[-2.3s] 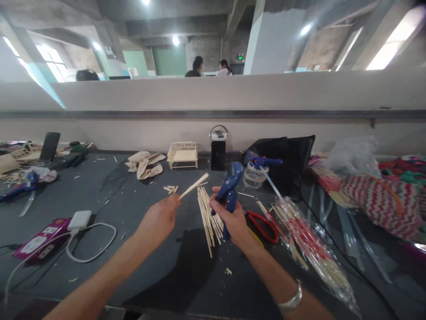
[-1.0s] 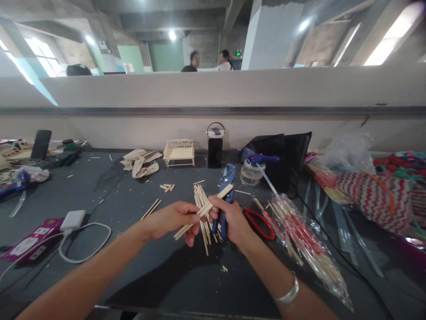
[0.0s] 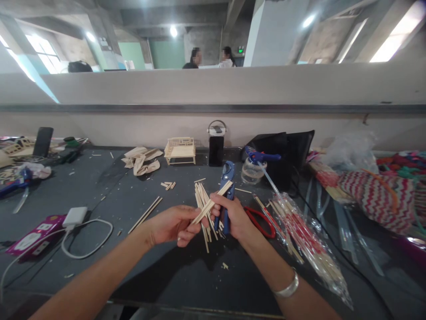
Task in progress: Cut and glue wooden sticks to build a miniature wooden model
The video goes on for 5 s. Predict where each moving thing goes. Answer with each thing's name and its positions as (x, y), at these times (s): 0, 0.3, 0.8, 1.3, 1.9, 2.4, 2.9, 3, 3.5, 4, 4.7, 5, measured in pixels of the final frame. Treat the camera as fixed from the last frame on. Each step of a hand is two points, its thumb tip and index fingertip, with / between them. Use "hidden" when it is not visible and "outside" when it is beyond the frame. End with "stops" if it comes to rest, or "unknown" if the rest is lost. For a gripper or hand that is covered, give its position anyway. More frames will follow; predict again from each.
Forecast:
blue cutting pliers: (226, 190) (226, 190) (219, 187) (214, 195) (210, 192) (206, 194) (204, 195) (204, 196) (222, 189) (225, 198) (222, 194) (221, 191)
bunch of long wooden sticks: (208, 206) (209, 204) (181, 184) (187, 186) (182, 178) (189, 188) (185, 185) (185, 185) (178, 185) (212, 199) (201, 211) (196, 199)
left hand: (203, 210)/(206, 225) (204, 210)/(198, 222) (184, 185)/(187, 190) (191, 185)/(193, 191) (175, 189)/(172, 202) (178, 197)/(170, 210) (174, 194)/(166, 207) (174, 195)/(167, 209) (171, 200)/(168, 209) (192, 215)/(198, 215) (201, 215)/(200, 227) (196, 204)/(193, 213)
right hand: (212, 195)/(216, 202) (211, 195)/(212, 198) (194, 214)/(205, 198) (195, 216)/(204, 200) (201, 208)/(198, 193) (199, 215)/(196, 198) (198, 217)/(195, 199) (198, 218)/(194, 200) (208, 198)/(206, 194) (211, 194)/(213, 201) (206, 199)/(212, 210) (208, 197)/(207, 198)

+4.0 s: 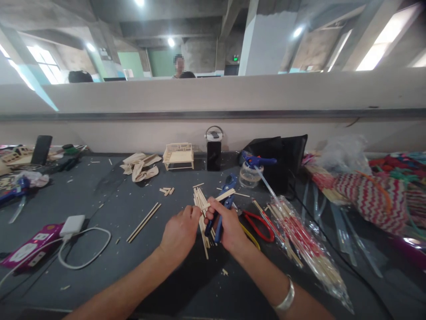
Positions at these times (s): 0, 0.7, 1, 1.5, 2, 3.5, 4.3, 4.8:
blue cutting pliers: (224, 203) (220, 199) (219, 196) (211, 204) (205, 203) (202, 208) (207, 233) (209, 235)
bunch of long wooden sticks: (210, 204) (200, 217) (195, 204) (186, 193) (188, 182) (189, 201) (196, 225) (202, 243)
left hand: (191, 221)/(198, 220) (199, 220)/(199, 233) (195, 209)/(192, 219) (189, 195)/(191, 197) (193, 192)/(191, 202) (171, 215)/(164, 227) unknown
right hand: (210, 199)/(212, 206) (205, 204)/(211, 215) (207, 202)/(206, 203) (190, 222)/(201, 206) (189, 226)/(197, 208) (201, 223)/(197, 201) (206, 237)/(201, 201) (203, 236)/(202, 207)

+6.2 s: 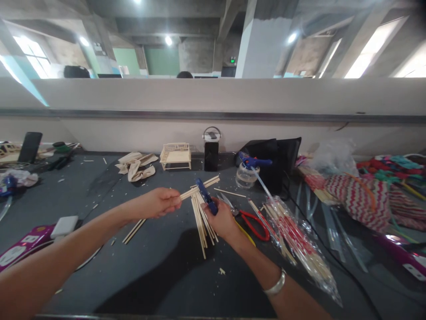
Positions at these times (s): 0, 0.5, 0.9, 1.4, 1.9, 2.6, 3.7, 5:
blue cutting pliers: (207, 196) (209, 195) (212, 193) (213, 193) (215, 192) (215, 193) (217, 194) hidden
bunch of long wooden sticks: (194, 191) (197, 189) (198, 187) (202, 186) stops
left hand: (185, 199)/(176, 210) (187, 201)/(180, 207) (194, 197)/(183, 205) (191, 196)/(186, 201) (200, 194)/(188, 199) (200, 195)/(188, 199) (198, 196)/(191, 199) (194, 196)/(190, 200)
right hand: (204, 205)/(205, 208) (204, 203)/(206, 207) (207, 201)/(207, 206) (208, 199)/(207, 204) stops

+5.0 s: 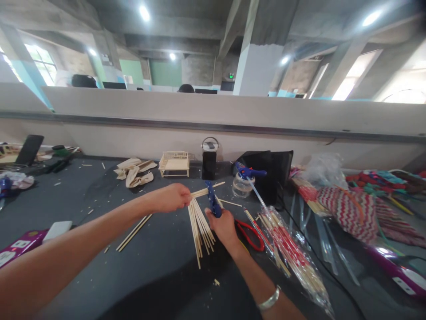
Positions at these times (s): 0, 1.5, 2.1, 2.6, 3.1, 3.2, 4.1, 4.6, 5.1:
blue cutting pliers: hidden (212, 200) (213, 201) (212, 202) (218, 196) (217, 196) (220, 196) (220, 202) (221, 200)
bunch of long wooden sticks: (201, 192) (201, 193) (200, 195) (197, 194) (180, 195) (176, 199) (142, 217) (142, 221) (144, 222)
left hand: (191, 203)/(188, 207) (187, 201)/(186, 207) (187, 201)/(185, 207) (183, 200)/(183, 204) (178, 200)/(174, 209) (176, 202)/(172, 213) (140, 217)/(139, 221) (160, 210)/(159, 218) (195, 222)/(189, 226)

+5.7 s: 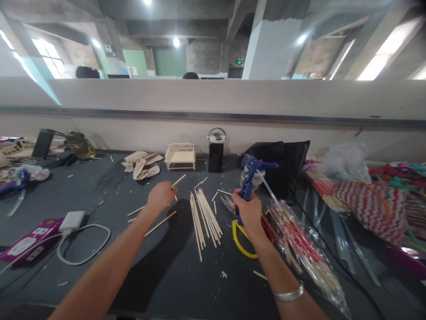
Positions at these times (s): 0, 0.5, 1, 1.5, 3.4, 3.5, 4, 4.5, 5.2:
bunch of long wooden sticks: (196, 223) (196, 223) (196, 223) (196, 223) (189, 215) (187, 212) (179, 190) (181, 194) (184, 194)
short wooden stick piece: (178, 181) (188, 178) (210, 177) (210, 181) stops
left hand: (178, 191)/(174, 195) (185, 187)/(182, 189) (209, 180)/(207, 178) (218, 204)/(211, 200) (190, 213)/(190, 213) (189, 213)/(188, 213) (185, 189)/(188, 186) (190, 188)/(194, 192) (193, 191)/(188, 205)

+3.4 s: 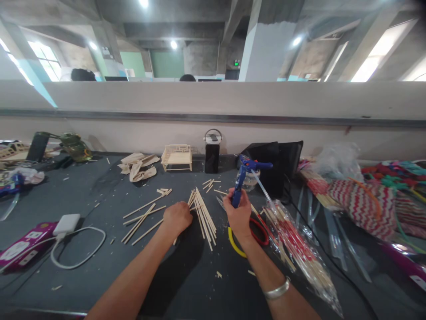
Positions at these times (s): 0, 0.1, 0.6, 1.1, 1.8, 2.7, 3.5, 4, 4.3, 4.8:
blue cutting pliers: (239, 184) (239, 184) (238, 183) (238, 184) (234, 187) (220, 196) (228, 192) (221, 190) (224, 192) (226, 196)
bunch of long wooden sticks: (184, 216) (182, 213) (172, 192) (174, 195) (178, 195) (205, 207) (191, 190) (192, 193) (194, 194) (198, 196)
left hand: (186, 214)/(186, 214) (185, 214)/(184, 214) (180, 190)/(183, 187) (185, 189)/(189, 193) (188, 192)/(184, 206) (208, 211)/(211, 213) (196, 196)/(199, 202) (192, 195)/(204, 197) (196, 197)/(202, 202) (201, 202)/(202, 211)
right hand: (226, 197)/(230, 193) (226, 196)/(230, 192) (225, 196)/(230, 193) (225, 197)/(229, 193) (220, 197)/(222, 195) (208, 205)/(210, 204) (214, 199)/(214, 203) (212, 201)/(214, 200) (210, 202)/(212, 196) (209, 204)/(211, 195)

